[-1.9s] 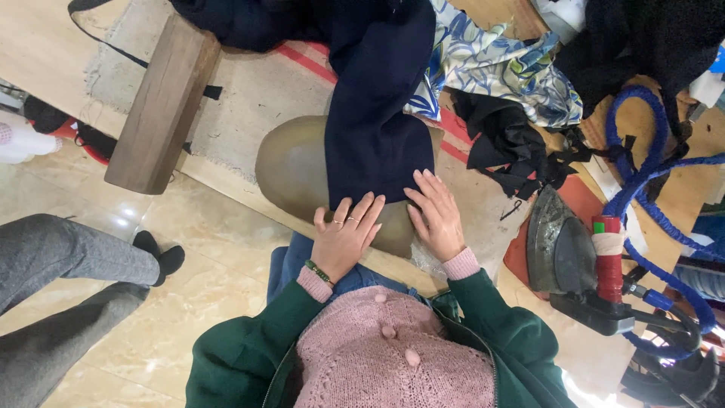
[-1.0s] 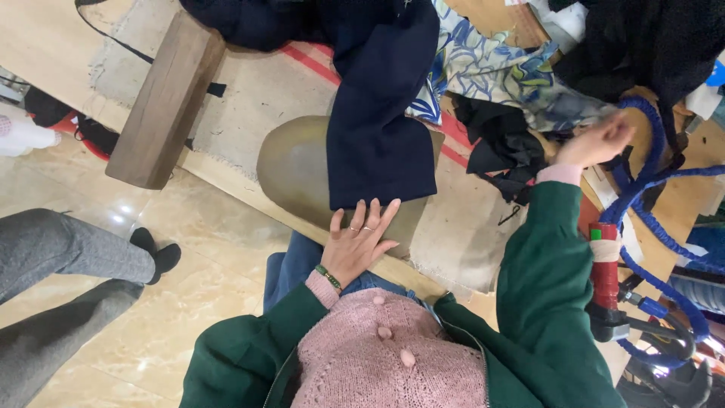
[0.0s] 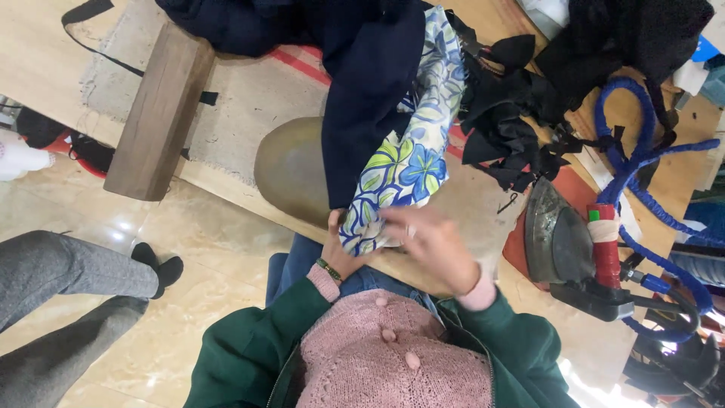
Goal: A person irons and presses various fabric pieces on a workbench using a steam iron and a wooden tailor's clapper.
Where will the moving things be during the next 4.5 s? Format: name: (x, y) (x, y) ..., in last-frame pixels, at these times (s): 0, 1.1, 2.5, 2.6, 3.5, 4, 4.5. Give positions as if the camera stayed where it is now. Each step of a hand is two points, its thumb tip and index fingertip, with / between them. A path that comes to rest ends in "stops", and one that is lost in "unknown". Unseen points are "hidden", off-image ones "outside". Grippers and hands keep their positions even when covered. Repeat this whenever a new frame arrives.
blue and white floral cloth: (410, 153) (354, 163) (579, 198) (515, 193) (482, 192) (482, 192) (491, 184)
left hand: (385, 243)/(374, 222) (396, 244)/(372, 223) (395, 234)/(386, 198) (395, 234)/(385, 197) (384, 236)/(371, 199) (391, 234)/(381, 198) (395, 234)/(387, 196)
right hand: (392, 229)/(381, 215) (367, 148)/(352, 124) (503, 156)/(503, 142) (437, 182)/(432, 165) (395, 213)/(383, 197) (397, 214)/(390, 191) (446, 205)/(462, 182)

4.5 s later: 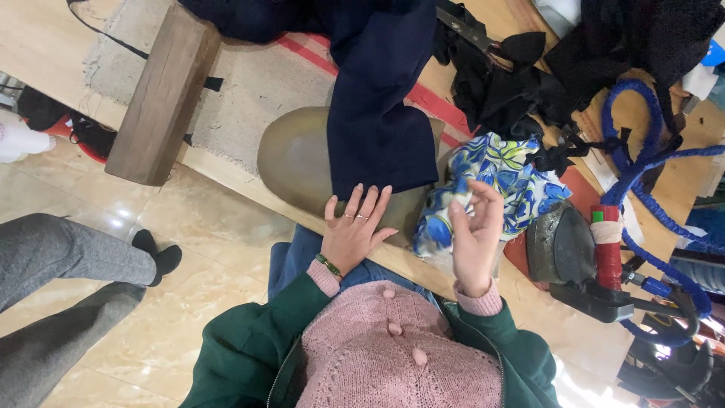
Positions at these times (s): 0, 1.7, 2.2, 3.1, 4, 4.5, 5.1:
blue and white floral cloth: (496, 181) (573, 169) (390, 185) (379, 180) (391, 174) (390, 174) (390, 165)
left hand: (397, 229)/(390, 191) (397, 230)/(391, 192) (392, 228)/(383, 189) (351, 233)/(344, 201) (346, 252)/(343, 220) (375, 256)/(372, 224) (375, 288)/(373, 251)
right hand: (450, 201)/(468, 179) (698, 150)/(692, 161) (332, 228)/(312, 189) (393, 146)/(387, 121) (390, 200)/(393, 188) (400, 207)/(396, 202) (383, 225)/(381, 187)

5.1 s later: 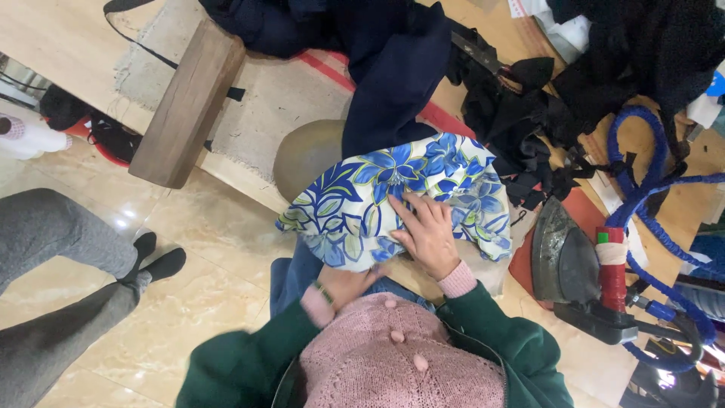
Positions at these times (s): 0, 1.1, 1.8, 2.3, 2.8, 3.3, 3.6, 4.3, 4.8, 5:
steam iron with red handle: (581, 265) (553, 262) (415, 213) (411, 209) (413, 204) (405, 201) (413, 210) (400, 201) (407, 202) (426, 213)
left hand: (380, 296)/(380, 260) (383, 244)/(385, 208) (209, 140)/(180, 130) (224, 104)/(170, 70) stops
right hand: (391, 234)/(391, 197) (572, 250)/(587, 237) (417, 236)/(439, 203) (412, 227)/(433, 207) (405, 223)/(429, 200) (401, 221)/(426, 195) (413, 231)/(436, 211) (398, 220)/(422, 196) (404, 219)/(431, 197) (421, 227)/(442, 207)

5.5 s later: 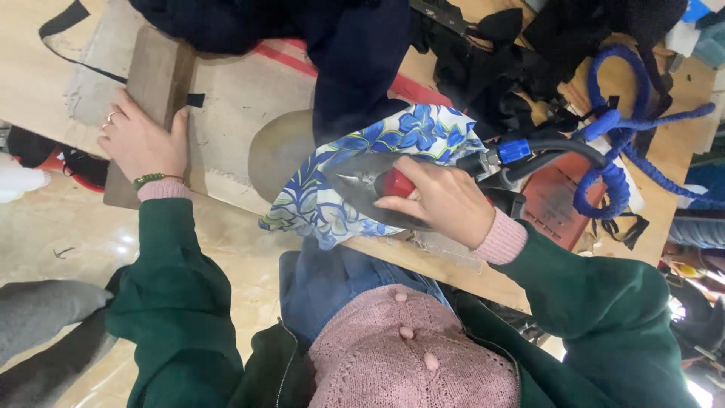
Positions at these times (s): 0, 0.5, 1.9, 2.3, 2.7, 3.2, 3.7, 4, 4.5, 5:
blue and white floral cloth: (374, 153) (374, 153) (374, 153) (375, 179) (493, 100) (513, 104) stops
steam iron with red handle: (390, 189) (479, 242) (576, 219) stops
wooden tailor's clapper: (151, 118) (154, 113) (383, 177) (258, 157) (162, 115) (163, 136) (154, 128) stops
navy blue trousers: (356, 70) (356, 70) (356, 70) (356, 70) (356, 70) (356, 70) (356, 70) (359, 81) (375, 93) (359, 91)
left hand: (185, 108)/(116, 90) (186, 109)/(117, 88) (394, 196)/(410, 152) (294, 168)/(244, 120) (199, 115)/(134, 80) (201, 135)/(139, 104) (257, 129)/(261, 117) (339, 132)/(336, 115) (364, 121)/(369, 123) (352, 146)/(298, 114)
right hand: (380, 206)/(404, 174) (483, 253)/(488, 217) (496, 117)/(497, 90) (383, 133)/(379, 120) (636, 14)/(647, 19) (473, 128)/(464, 107) (386, 166)/(382, 133) (360, 112)/(367, 111) (442, 99)/(426, 102) (406, 118)/(414, 108)

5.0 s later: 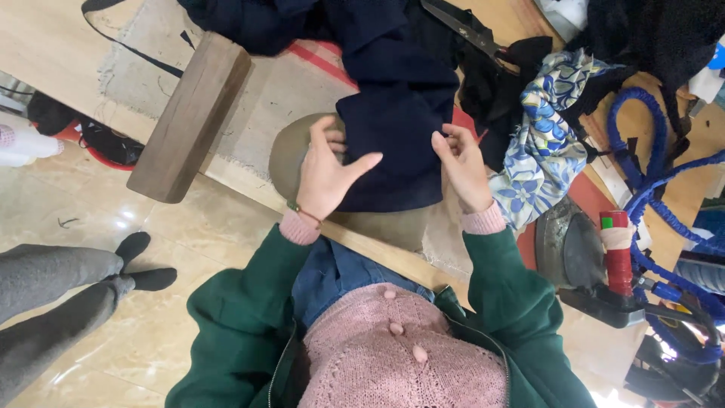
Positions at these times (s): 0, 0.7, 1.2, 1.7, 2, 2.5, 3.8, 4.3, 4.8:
navy blue trousers: (393, 104) (400, 128) (367, 95) (366, 88) stops
left hand: (381, 157)/(329, 119) (367, 153)/(361, 156) (333, 138)/(300, 119) (367, 222)/(361, 192) (365, 218)/(359, 196) (355, 225)/(350, 198) (370, 230)/(355, 198) (373, 233)/(355, 202) (380, 237)/(370, 201)
right hand: (434, 135)/(441, 126) (436, 142)/(442, 149) (429, 105)/(440, 100) (408, 152)/(415, 129) (414, 212)/(411, 165) (393, 234)/(392, 182) (477, 189)/(491, 182) (415, 196)/(414, 192) (471, 186)/(482, 174)

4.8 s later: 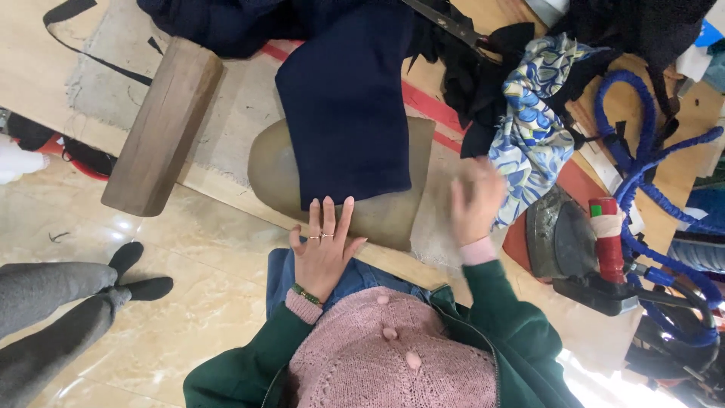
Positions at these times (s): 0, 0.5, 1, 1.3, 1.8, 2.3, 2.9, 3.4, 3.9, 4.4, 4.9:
blue and white floral cloth: (532, 130) (540, 133) (381, 186) (364, 181) stops
steam iron with red handle: (575, 244) (575, 244) (575, 244) (575, 244) (575, 244) (575, 244) (575, 244) (559, 238) (392, 210) (330, 220) (311, 223)
left hand: (365, 237)/(352, 201) (367, 234)/(350, 200) (361, 229)/(345, 199) (349, 225)/(331, 200) (325, 226)/(306, 213) (295, 244)/(277, 239) (361, 236)/(345, 197) (353, 234)/(338, 201) (343, 229)/(324, 202) (271, 219)/(277, 204) (245, 219)/(240, 207)
right hand: (455, 180)/(466, 167) (555, 171)/(554, 170) (398, 174)/(380, 148) (358, 230)/(345, 200) (377, 234)/(355, 181) (368, 246)/(336, 198) (444, 214)/(454, 170) (583, 226)/(594, 218) (423, 219)/(438, 193) (364, 241)/(379, 207) (337, 237)/(359, 212)

